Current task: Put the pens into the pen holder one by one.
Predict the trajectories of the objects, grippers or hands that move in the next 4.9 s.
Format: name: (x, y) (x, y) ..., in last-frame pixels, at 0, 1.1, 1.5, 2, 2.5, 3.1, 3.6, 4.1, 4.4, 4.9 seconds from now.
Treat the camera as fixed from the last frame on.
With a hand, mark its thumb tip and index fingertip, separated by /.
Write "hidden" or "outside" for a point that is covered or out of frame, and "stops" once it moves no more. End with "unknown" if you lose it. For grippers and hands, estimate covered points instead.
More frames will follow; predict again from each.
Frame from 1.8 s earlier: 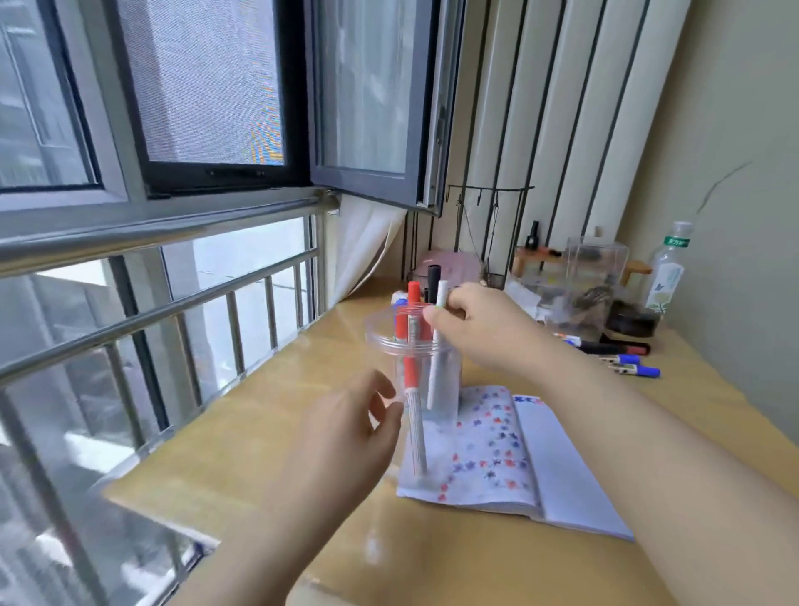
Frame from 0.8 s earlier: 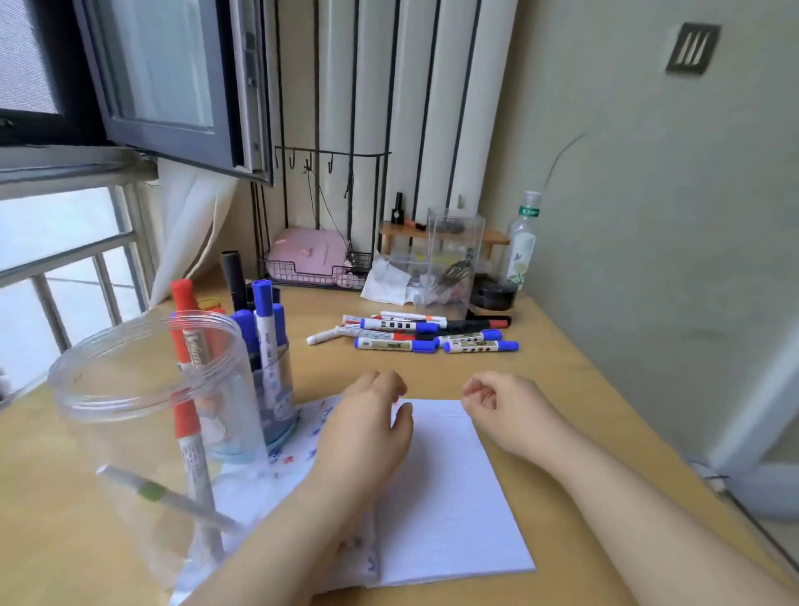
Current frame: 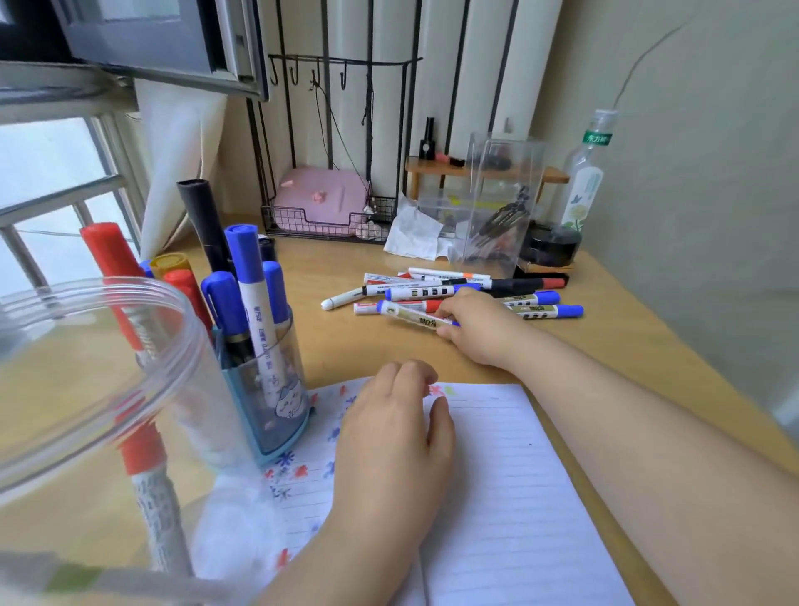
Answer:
blue-capped whiteboard marker: (418, 317) (526, 484) (573, 501) (564, 505) outside (629, 456) (527, 352) (516, 358) stops
left hand: (440, 401)/(441, 387) (506, 464)/(484, 492) (537, 480)/(509, 493) (549, 495)/(501, 484) outside (467, 443)/(461, 433) (471, 460)/(465, 464) (478, 461)/(463, 477) (480, 462)/(465, 475) (483, 466)/(470, 473)
right hand: (436, 322)/(435, 314) (493, 478)/(474, 442) (507, 492)/(521, 523) (515, 493)/(547, 527) outside (571, 385)/(556, 386) (475, 352)/(485, 378) (469, 358)/(491, 374) (470, 366)/(496, 377) (474, 361)/(497, 374)

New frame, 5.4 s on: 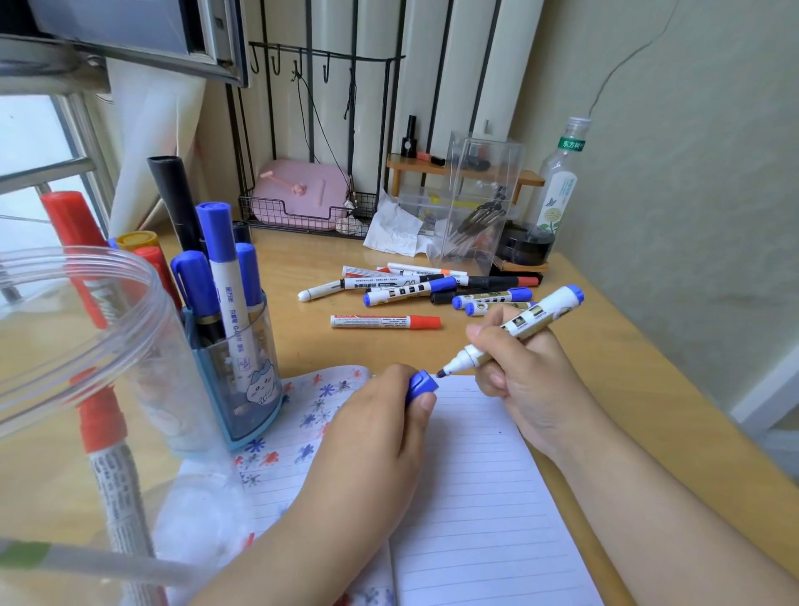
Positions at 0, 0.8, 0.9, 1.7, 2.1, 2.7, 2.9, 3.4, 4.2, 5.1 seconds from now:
blue-capped whiteboard marker: (514, 330) (480, 349) (489, 347) outside hidden hidden hidden hidden hidden hidden
red-capped whiteboard marker: (386, 322) (386, 322) (386, 322) (386, 322) (386, 322) (386, 322) (386, 322) (386, 322) (386, 322) (508, 413)
left hand: (434, 388)/(428, 399) (456, 406)/(431, 438) (449, 403)/(432, 424) (751, 578)/(722, 549) unknown
right hand: (468, 330)/(497, 342) (445, 322)/(482, 351) (461, 328)/(494, 351) outside unknown

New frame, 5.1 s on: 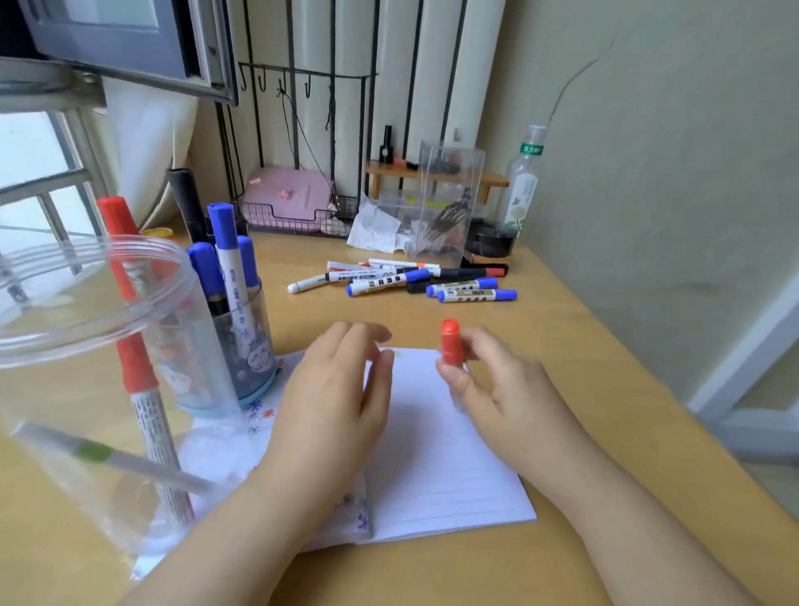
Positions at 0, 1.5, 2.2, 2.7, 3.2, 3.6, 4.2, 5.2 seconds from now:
red-capped whiteboard marker: (453, 362) (487, 398) (451, 318) (454, 327) (455, 328) (455, 329) (483, 311) (513, 375)
left hand: (391, 348)/(391, 337) (399, 386)/(391, 380) (405, 398)/(395, 414) (409, 400)/(402, 407) (408, 402)/(403, 407) (408, 402)/(402, 408) (403, 373)/(408, 375) (456, 402)/(453, 411)
right hand: (436, 359)/(431, 356) (461, 367)/(451, 342) (408, 316)/(418, 334) (412, 330)/(430, 341) (416, 335)/(431, 342) (412, 335)/(429, 342) (433, 304)/(440, 314) (467, 362)/(497, 389)

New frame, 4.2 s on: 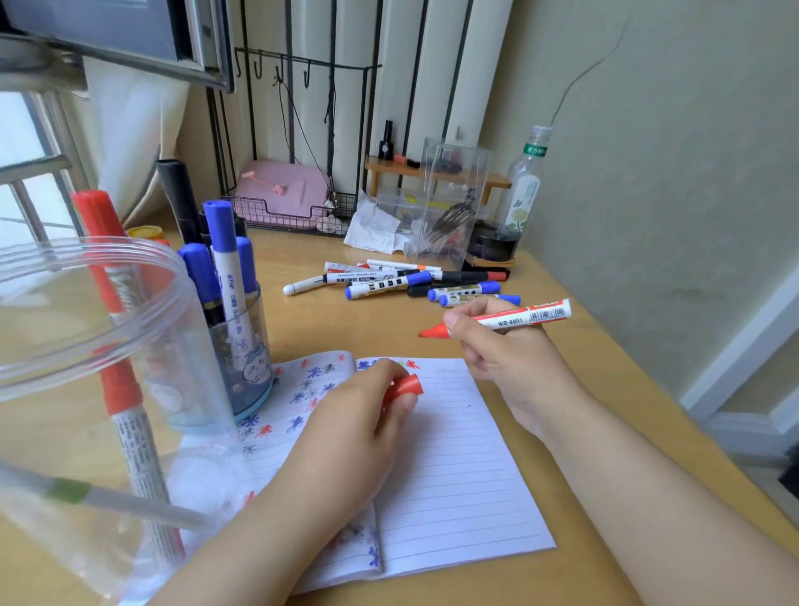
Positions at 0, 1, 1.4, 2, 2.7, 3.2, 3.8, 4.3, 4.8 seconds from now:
red-capped whiteboard marker: (497, 320) (530, 389) (545, 401) (485, 355) (183, 184) (135, 463) stops
blue-capped whiteboard marker: (479, 300) (479, 300) (479, 300) (479, 300) (479, 300) (479, 300) (479, 300) (473, 300) (459, 299)
left hand: (415, 388)/(420, 390) (481, 426)/(474, 433) (487, 440)/(462, 455) (458, 413)/(445, 410) outside (84, 582)/(80, 545) (429, 359)/(427, 336) (412, 370)/(410, 358) (422, 370)/(417, 350)
right hand: (446, 313)/(454, 324) (488, 379)/(523, 410) (493, 393)/(533, 426) (458, 375)/(440, 392) outside/(124, 92) (63, 259)/(124, 311) (477, 348)/(469, 342) (495, 299)/(480, 287) (455, 292)/(456, 295)

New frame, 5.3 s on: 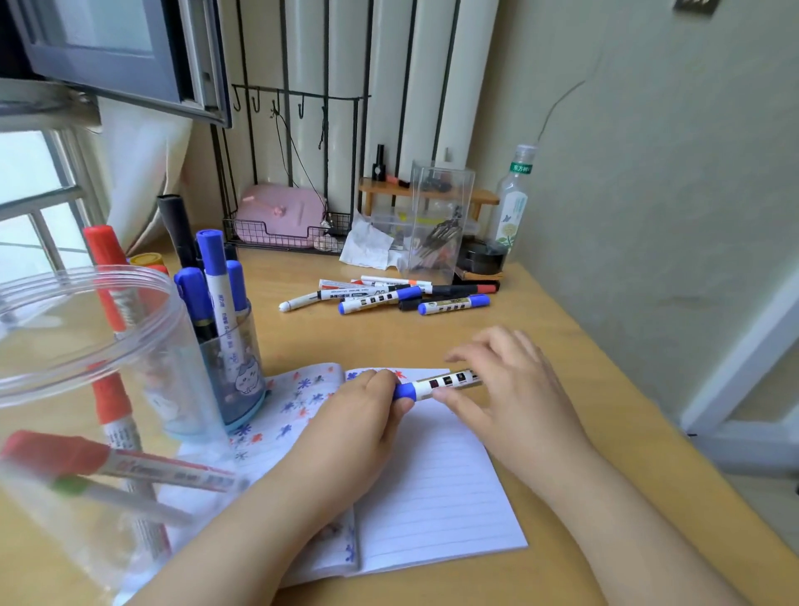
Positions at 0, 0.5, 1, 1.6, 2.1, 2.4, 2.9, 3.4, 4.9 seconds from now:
blue-capped whiteboard marker: (439, 384) (433, 413) (464, 431) (485, 404) (478, 320) (466, 344) (450, 350) (448, 351) (446, 335)
left hand: (412, 384)/(401, 397) (420, 404)/(407, 422) (453, 427)/(430, 440) (398, 394)/(395, 386) (415, 398)/(411, 394) (410, 429)/(399, 436) (411, 427)/(401, 436) (411, 425)/(401, 435) (398, 374)/(398, 374)
right hand: (433, 386)/(450, 373) (425, 415)/(412, 407) (436, 430)/(440, 458) (460, 374)/(455, 352) (443, 322)/(443, 329) (421, 338)/(444, 350) (412, 350)/(432, 359) (413, 355)/(434, 362) (407, 339)/(431, 349)

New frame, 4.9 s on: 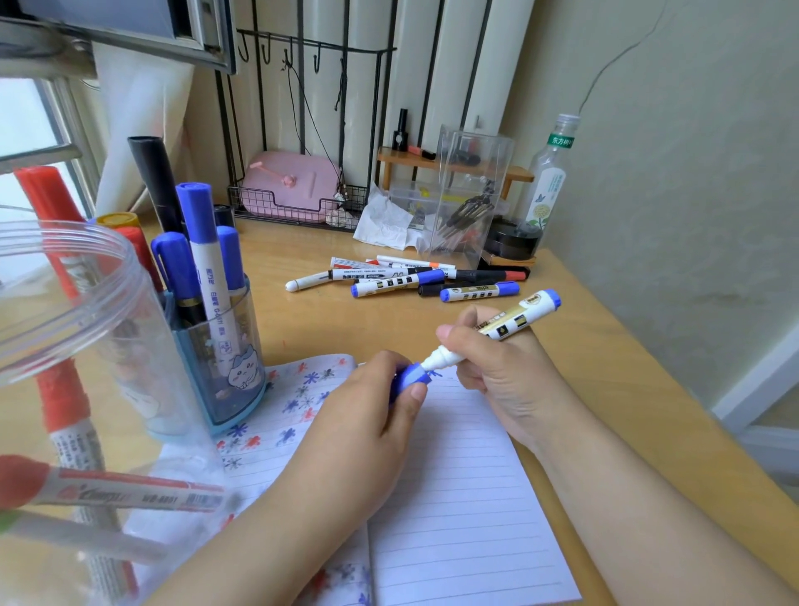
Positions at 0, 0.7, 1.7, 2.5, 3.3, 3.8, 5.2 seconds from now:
blue-capped whiteboard marker: (489, 331) (482, 321) (450, 245) (104, 323) (204, 384) stops
clear plastic jar: (85, 419) (85, 419) (85, 419) (85, 419) (115, 413) (172, 328) (170, 320)
blue pen holder with markers: (204, 365) (204, 365) (204, 365) (204, 365) (219, 367) (269, 312) (274, 303)
left hand: (425, 375)/(425, 375) (434, 383)/(427, 395) (433, 309)/(452, 299) outside (150, 487)/outside (205, 374)/(51, 241) (363, 354)/(363, 337)
right hand: (437, 333)/(468, 347) (453, 299)/(492, 319) (425, 265)/(400, 293) outside/(34, 268) (203, 360)/(297, 231) (256, 310)/(284, 238) (424, 285)/(407, 259)

